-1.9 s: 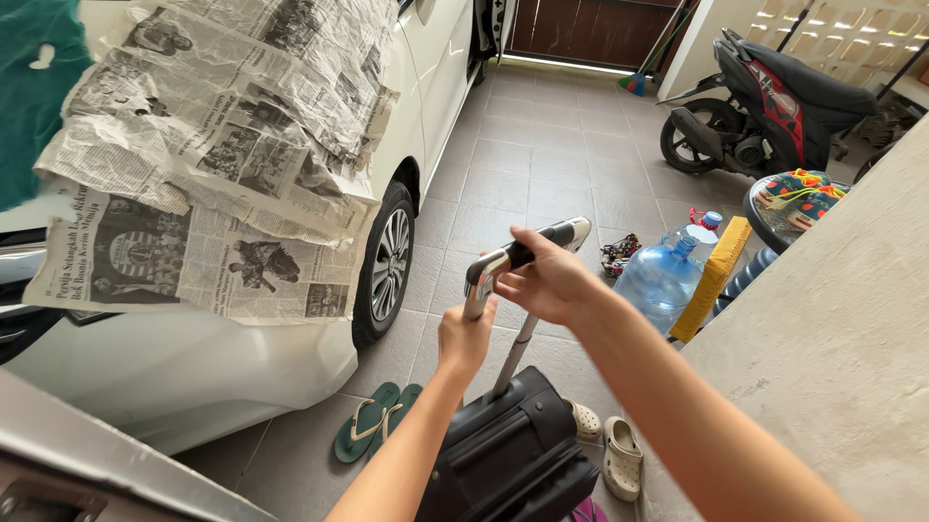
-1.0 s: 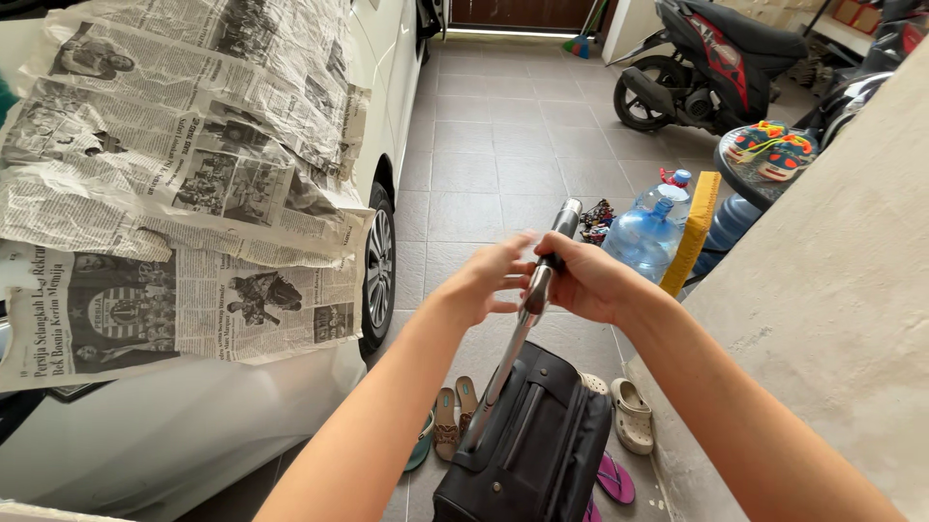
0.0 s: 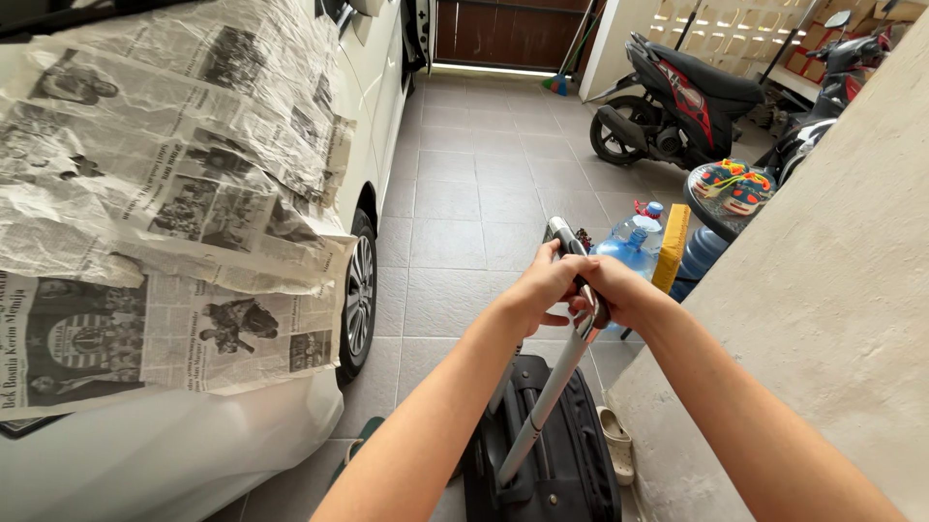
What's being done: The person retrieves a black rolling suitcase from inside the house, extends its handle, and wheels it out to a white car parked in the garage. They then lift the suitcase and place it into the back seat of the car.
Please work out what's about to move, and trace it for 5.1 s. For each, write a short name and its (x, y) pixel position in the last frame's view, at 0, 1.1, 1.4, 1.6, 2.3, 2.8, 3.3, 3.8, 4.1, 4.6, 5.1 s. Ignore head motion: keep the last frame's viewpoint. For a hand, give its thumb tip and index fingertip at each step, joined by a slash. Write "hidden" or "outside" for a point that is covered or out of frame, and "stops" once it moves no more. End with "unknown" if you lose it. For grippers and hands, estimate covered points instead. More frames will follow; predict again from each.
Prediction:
black rolling suitcase: (540, 442) (530, 392) (512, 375) (500, 359) (459, 299) (409, 263) (426, 288) (448, 293) (465, 302) (468, 288) (455, 253)
left hand: (592, 260)/(555, 240) (531, 230)/(523, 227) (518, 216)/(508, 214) (501, 203)/(481, 192) (475, 180)/(459, 174) (488, 196)/(462, 184) (485, 210)/(476, 227) (495, 201)/(486, 220) (500, 198)/(486, 216) (476, 217)/(436, 175) (506, 191)/(493, 177)
right hand: (569, 264)/(563, 279) (511, 237)/(508, 256) (498, 226)/(494, 244) (485, 215)/(479, 228) (455, 191)/(450, 206) (461, 197)/(460, 216) (465, 222)/(469, 222) (494, 227)/(488, 240) (502, 230)/(497, 247) (528, 241)/(525, 239) (645, 205)/(605, 205)

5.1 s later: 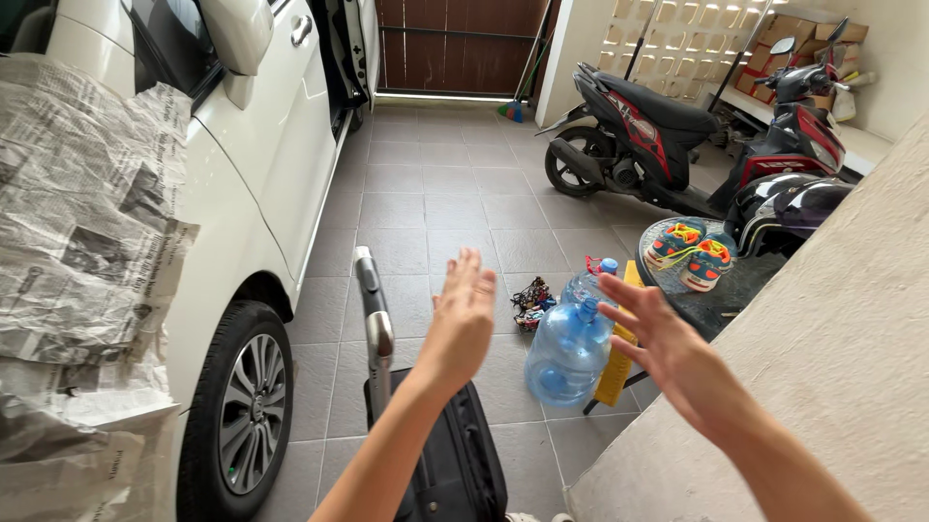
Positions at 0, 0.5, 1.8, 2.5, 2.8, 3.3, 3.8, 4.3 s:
black rolling suitcase: (440, 457) (440, 457) (440, 457) (385, 442) (348, 451) (304, 443) (313, 390) (319, 328)
left hand: (489, 272)/(471, 250) (482, 266)/(479, 242) (360, 282)/(313, 260) (375, 309)/(380, 318) (359, 291)/(363, 315) (320, 299)/(319, 304) (330, 273)/(327, 272) (357, 240)/(352, 245)
right hand: (653, 289)/(602, 280) (824, 296)/(732, 277) (601, 288)/(546, 294) (394, 304)/(378, 333) (363, 303)/(347, 329) (288, 297)/(295, 320) (303, 283)/(310, 296) (342, 248)/(345, 258)

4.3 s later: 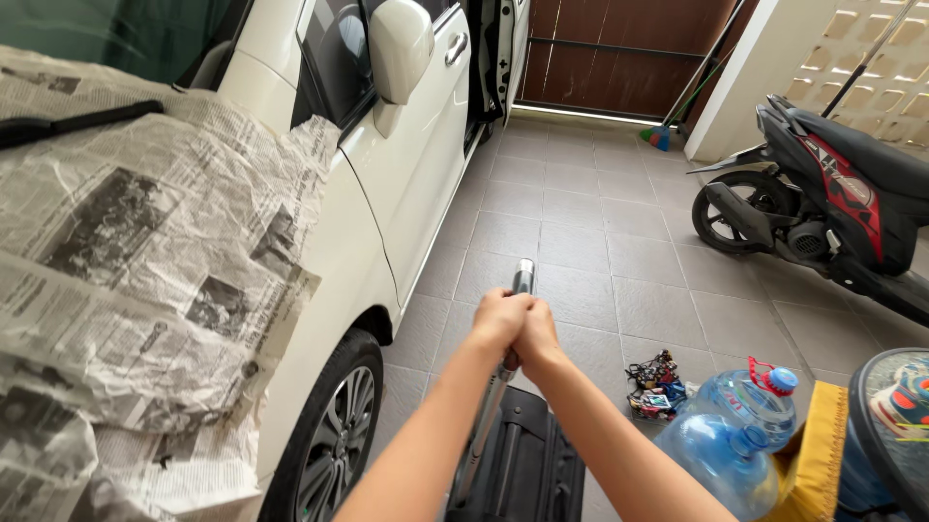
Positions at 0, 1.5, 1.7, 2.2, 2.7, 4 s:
black rolling suitcase: (520, 461) (568, 253) (559, 230) (536, 194) (555, 166) (581, 120)
left hand: (531, 297)/(519, 295) (556, 191)/(545, 196) (558, 180)/(546, 187) (561, 159)/(549, 167) (570, 138)/(561, 147) (608, 105)/(602, 113)
right hand: (510, 300)/(509, 310) (555, 196)/(543, 206) (556, 186)/(549, 199) (563, 168)/(555, 178) (572, 144)/(562, 156) (604, 112)/(602, 119)

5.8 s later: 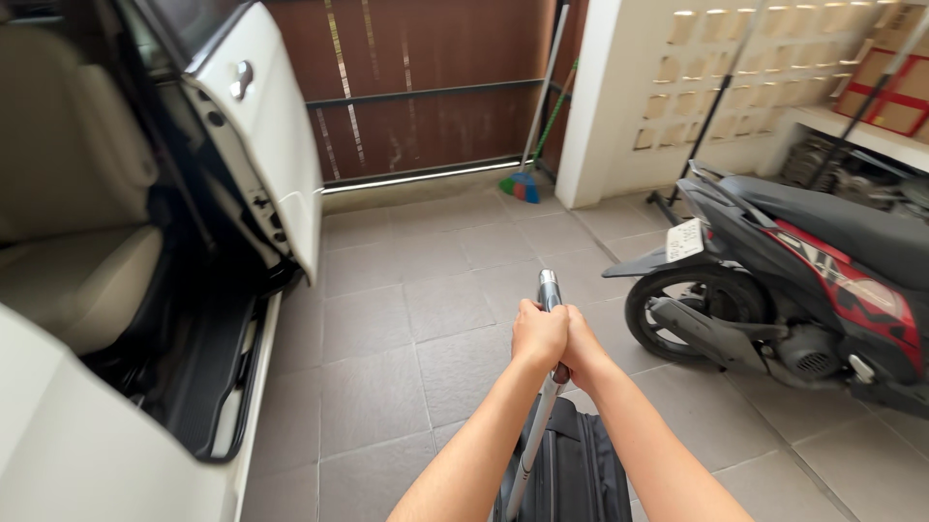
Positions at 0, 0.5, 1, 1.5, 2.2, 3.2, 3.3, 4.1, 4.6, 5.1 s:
black rolling suitcase: (566, 467) (563, 428) (570, 406) (589, 391) (559, 374) (524, 330) (524, 331) (498, 353) (484, 348) (433, 355)
left hand: (558, 309)/(537, 309) (554, 280)/(535, 283) (545, 248)/(544, 269) (554, 242)/(544, 266) (500, 239)/(508, 256) (457, 222)/(466, 236) (447, 224)/(459, 239) (371, 253)/(391, 268) (355, 249)/(379, 266) (313, 252)/(340, 269)
right hand: (549, 314)/(545, 327) (544, 286)/(541, 293) (529, 259)/(526, 269) (540, 264)/(542, 270) (504, 258)/(489, 262) (466, 226)/(467, 246) (460, 224)/(465, 249) (387, 250)/(392, 278) (370, 244)/(380, 276) (326, 246)/(339, 282)

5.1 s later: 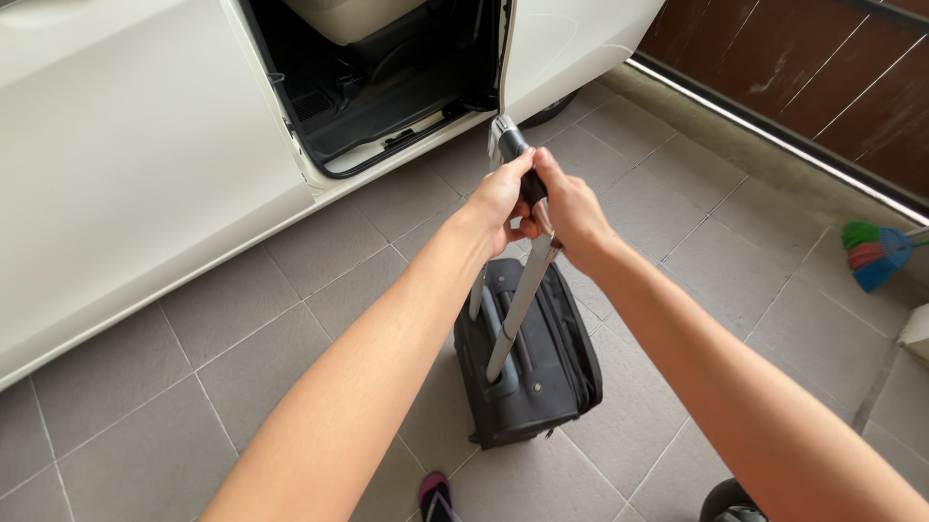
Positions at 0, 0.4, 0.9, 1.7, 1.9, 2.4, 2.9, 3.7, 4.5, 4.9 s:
black rolling suitcase: (527, 351) (469, 318) (453, 238) (403, 148) (397, 134) (385, 126) (373, 106) (374, 106) (384, 123) (389, 127)
left hand: (530, 147)/(538, 186) (493, 116)/(501, 155) (437, 65)/(447, 100) (390, 10)/(399, 42) (391, 9)/(398, 36) (383, 8)/(388, 33) outside/(367, 24) (371, 1)/(377, 22) (383, 38)/(389, 53) (387, 54)/(395, 69)
right hand: (547, 152)/(526, 198) (504, 117)/(490, 165) (448, 65)/(439, 111) (400, 11)/(392, 48) (400, 10)/(391, 43) (392, 11)/(383, 40) outside/(353, 25) (372, 5)/(365, 22) (380, 38)/(372, 59) (385, 54)/(377, 74)

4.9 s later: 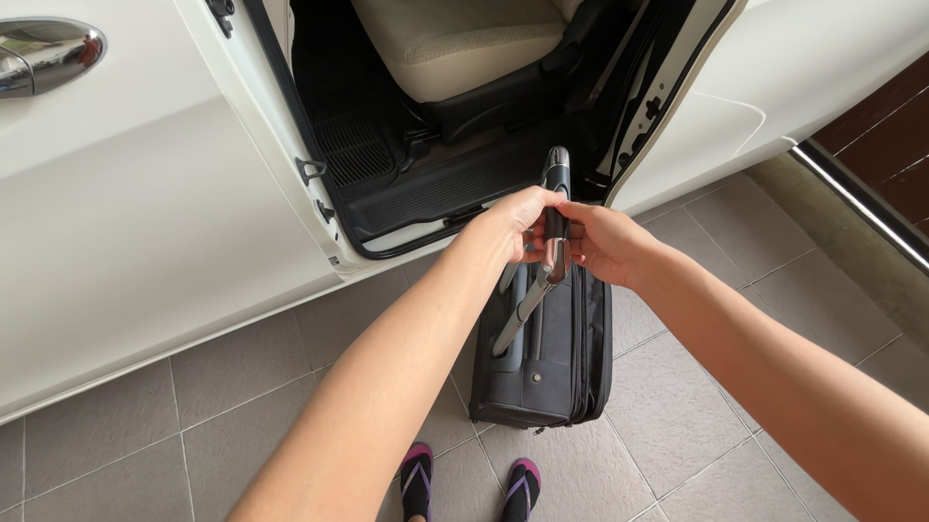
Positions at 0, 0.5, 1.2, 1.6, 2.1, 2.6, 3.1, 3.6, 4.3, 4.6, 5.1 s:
black rolling suitcase: (541, 336) (542, 354) (534, 356) (541, 365) (541, 365) (541, 365) (541, 365) (542, 365) (543, 369) (541, 368) (543, 382)
left hand: (563, 193)/(565, 214) (550, 237)/(550, 260) (527, 274)/(523, 298) (507, 274)/(510, 299) (532, 270)/(536, 304) (543, 285)/(531, 299) (529, 280)/(529, 306) (541, 288)/(532, 304) (537, 295)/(528, 315) (536, 293)/(533, 314) (537, 308)/(529, 333)
right hand: (563, 200)/(540, 224) (549, 246)/(531, 264) (527, 281)/(503, 301) (526, 293)/(517, 309) (533, 282)/(528, 304) (550, 295)/(545, 319) (548, 294)/(548, 317) (545, 293)/(543, 311) (540, 305)/(534, 313) (537, 302)/(532, 312) (540, 321)/(535, 333)

